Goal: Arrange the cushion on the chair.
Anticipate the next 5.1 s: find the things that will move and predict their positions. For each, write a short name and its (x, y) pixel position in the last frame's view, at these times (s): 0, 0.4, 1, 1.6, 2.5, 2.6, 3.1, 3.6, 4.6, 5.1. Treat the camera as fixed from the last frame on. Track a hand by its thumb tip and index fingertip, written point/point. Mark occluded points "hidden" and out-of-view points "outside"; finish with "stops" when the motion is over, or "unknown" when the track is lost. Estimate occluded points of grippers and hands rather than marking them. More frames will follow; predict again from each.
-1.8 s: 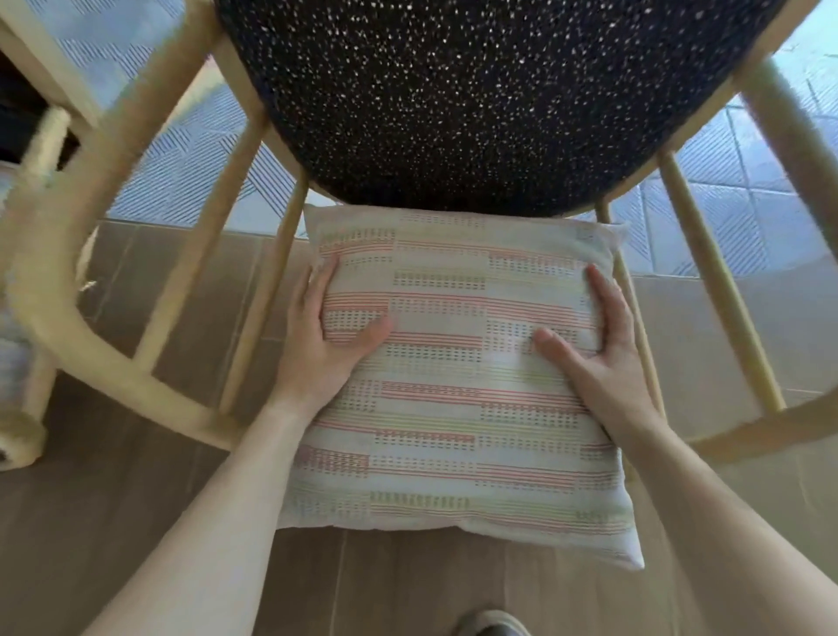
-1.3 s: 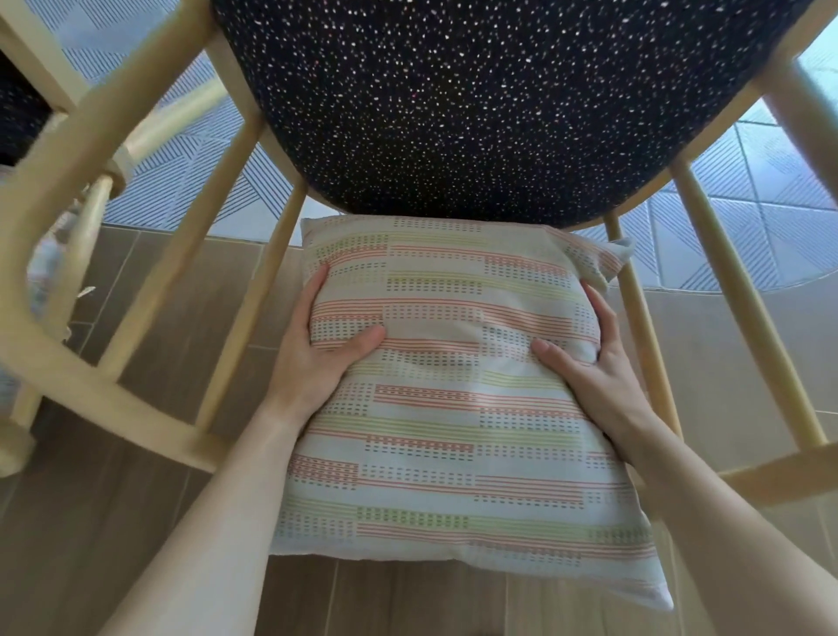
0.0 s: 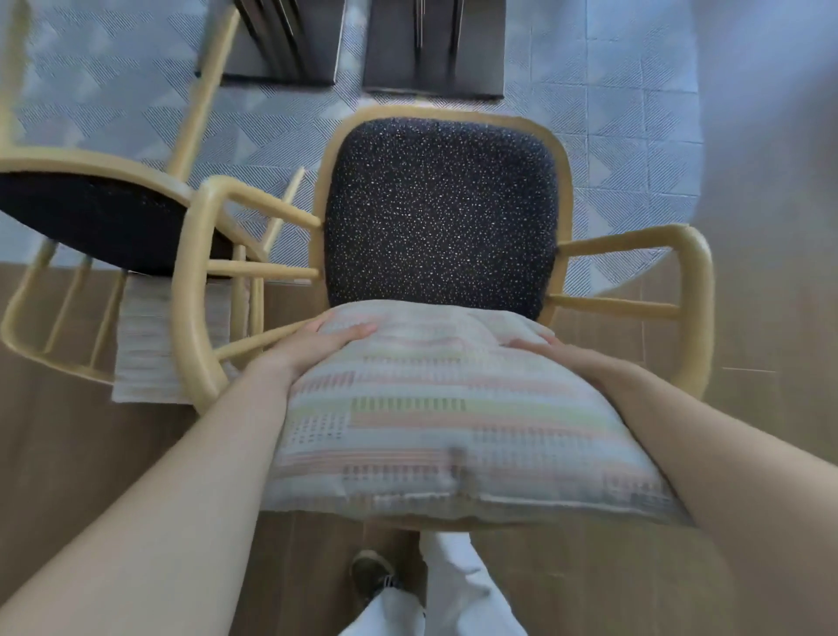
wooden armchair with dark seat and striped cushion: (441, 269) (444, 189) (512, 216) stops
wooden armchair with dark seat and striped cushion: (131, 243) (131, 243) (131, 243) (131, 243) (131, 243) (131, 243) (131, 243) (228, 244) (37, 246) (13, 198)
left hand: (388, 326)/(362, 316) (391, 196)/(365, 196) outside unknown
right hand: (497, 341)/(518, 328) (514, 213)/(525, 218) (512, 32)/(514, 4) unknown

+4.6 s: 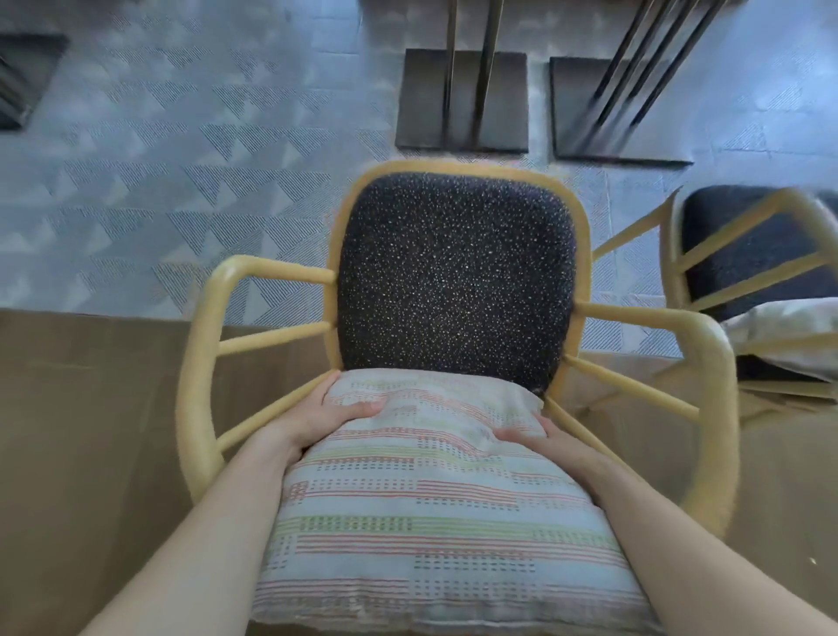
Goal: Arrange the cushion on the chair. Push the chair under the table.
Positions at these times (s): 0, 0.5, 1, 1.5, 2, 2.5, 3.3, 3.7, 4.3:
wooden armchair with dark seat and striped cushion: (452, 328) (469, 279) (485, 252) (497, 272) (480, 262) (486, 210) outside outside outside
left hand: (391, 406)/(359, 375) (407, 297)/(391, 280) (433, 199)/(440, 179) (461, 301)/(452, 276) (445, 417)/(448, 376) (435, 356)/(427, 341) outside (473, 50)/(469, 47) (492, 77)/(479, 76)
right hand: (493, 433)/(523, 410) (520, 322)/(529, 322) (530, 278)/(533, 263) (480, 333)/(503, 301) (485, 418)/(506, 384) (490, 372)/(490, 356) outside (511, 41)/(513, 34) (524, 71)/(526, 65)

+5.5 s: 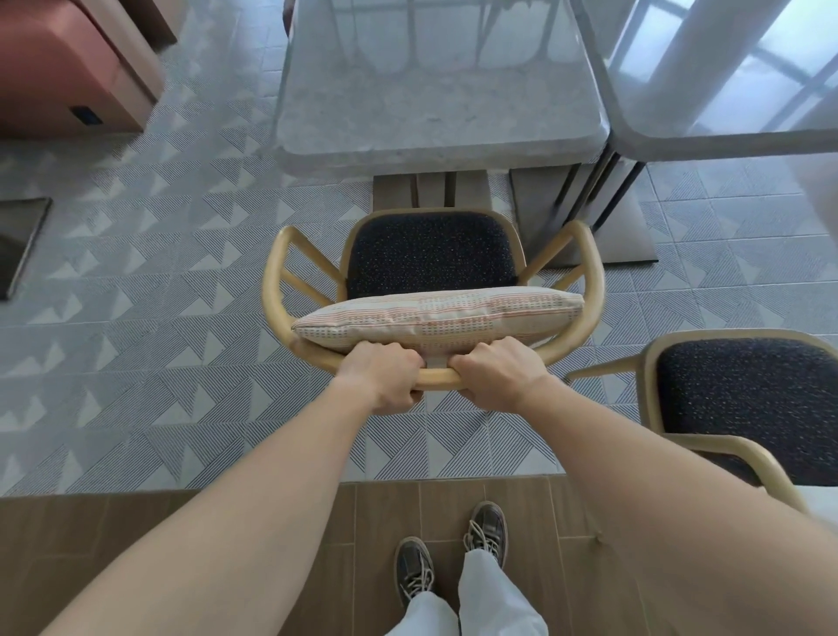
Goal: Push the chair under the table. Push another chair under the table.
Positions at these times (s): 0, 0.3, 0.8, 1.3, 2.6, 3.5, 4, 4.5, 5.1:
wooden armchair with dark seat and striped cushion: (759, 420) (759, 420) (759, 420) (759, 420) (759, 420) (759, 420) (727, 410) (714, 408) (724, 327)
wooden armchair with dark seat and striped cushion: (432, 275) (437, 275) (458, 279) (437, 277) (405, 292) stops
left hand: (421, 384)/(415, 374) (433, 386)/(426, 378) (462, 390)/(454, 381) (437, 392)/(427, 383) unknown
right hand: (456, 379)/(460, 369) (470, 378)/(473, 371) (497, 388)/(500, 380) (467, 391)/(473, 381) unknown

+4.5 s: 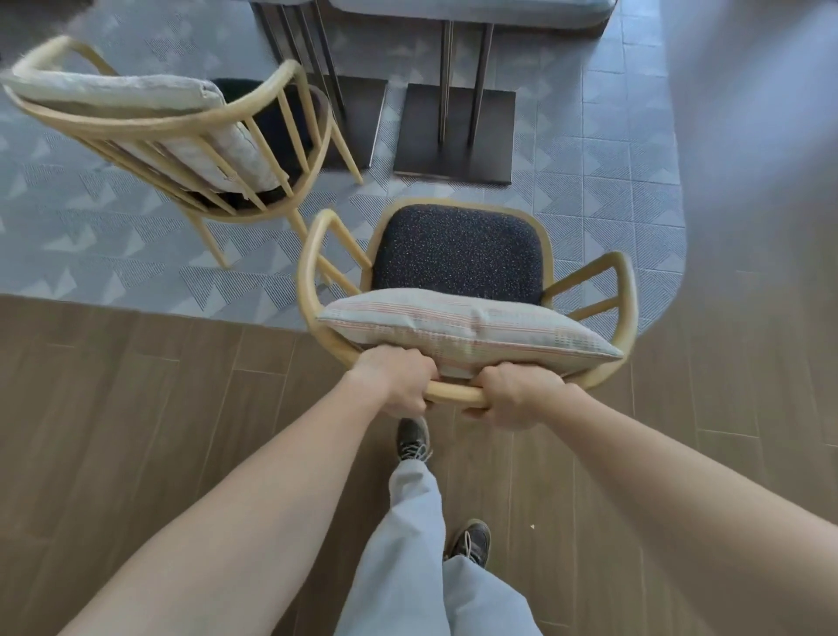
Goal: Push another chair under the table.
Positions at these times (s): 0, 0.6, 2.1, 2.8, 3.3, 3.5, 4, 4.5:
wooden armchair with dark seat and striped cushion: (458, 278) (474, 206) (454, 132) (452, 160) (453, 156) (454, 156) (439, 159) (449, 162)
left hand: (425, 402)/(423, 393) (447, 219)/(443, 214) (430, 117)/(424, 115) (430, 163)/(426, 163) (425, 165)/(424, 161) (421, 166)/(422, 165) (399, 171)/(398, 164) (420, 175)/(417, 169)
right hand: (462, 413)/(480, 393) (489, 231)/(508, 226) (464, 121)/(469, 116) (463, 168)/(466, 165) (456, 169)/(463, 172) (458, 169)/(461, 173) (434, 174)/(438, 177) (455, 179)/(457, 180)

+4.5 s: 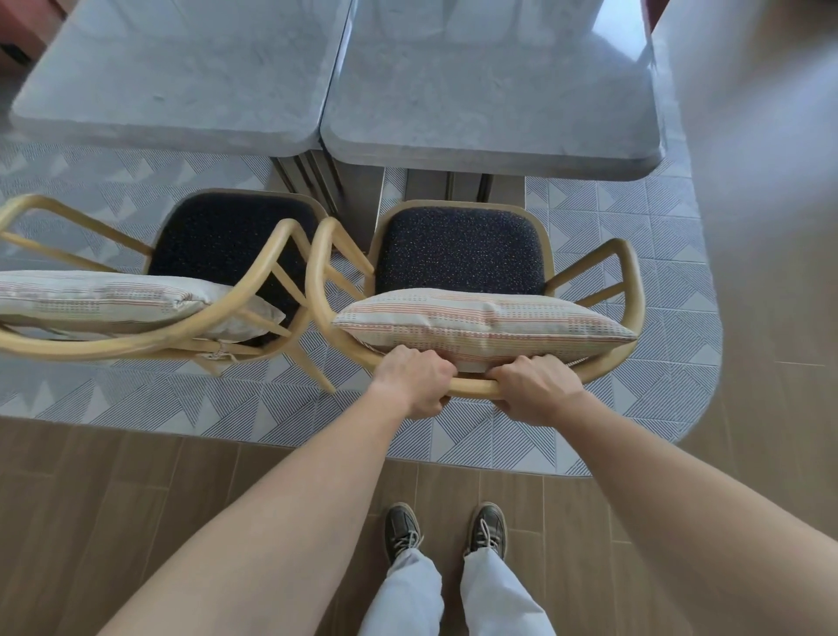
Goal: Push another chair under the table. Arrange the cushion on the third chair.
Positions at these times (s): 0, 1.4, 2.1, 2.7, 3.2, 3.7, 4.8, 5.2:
wooden armchair with dark seat and striped cushion: (462, 271) (333, 207) (333, 207) (333, 207) hidden hidden hidden hidden

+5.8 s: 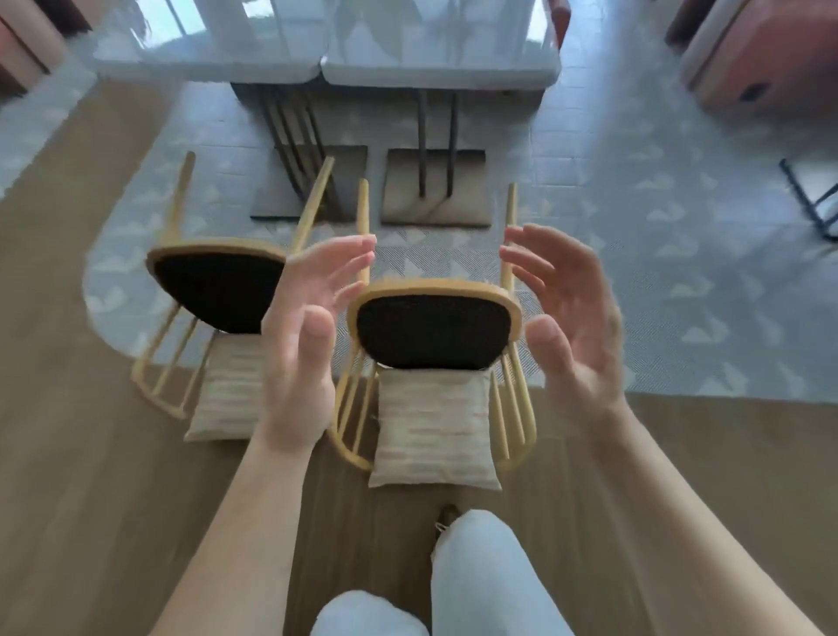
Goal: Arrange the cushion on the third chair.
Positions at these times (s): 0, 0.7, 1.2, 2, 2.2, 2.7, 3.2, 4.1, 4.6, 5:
wooden armchair with dark seat and striped cushion: (435, 348) (435, 348) (433, 352) (446, 306) (450, 306) (456, 296) (456, 279) (487, 266) stops
left hand: (329, 281)/(363, 232) (408, 401)/(404, 385) (410, 416)/(391, 392) (406, 378)/(384, 352) (413, 369)/(389, 347) (422, 325)/(399, 317) (433, 278)/(425, 273) (404, 182)/(404, 178) outside outside
right hand: (525, 294)/(519, 235) (465, 408)/(474, 389) (459, 414)/(477, 391) (478, 378)/(497, 352) (489, 374)/(509, 352) (501, 336)/(518, 335) (505, 288)/(518, 298) (480, 179)/(484, 165) (157, 46)/(221, 34) outside

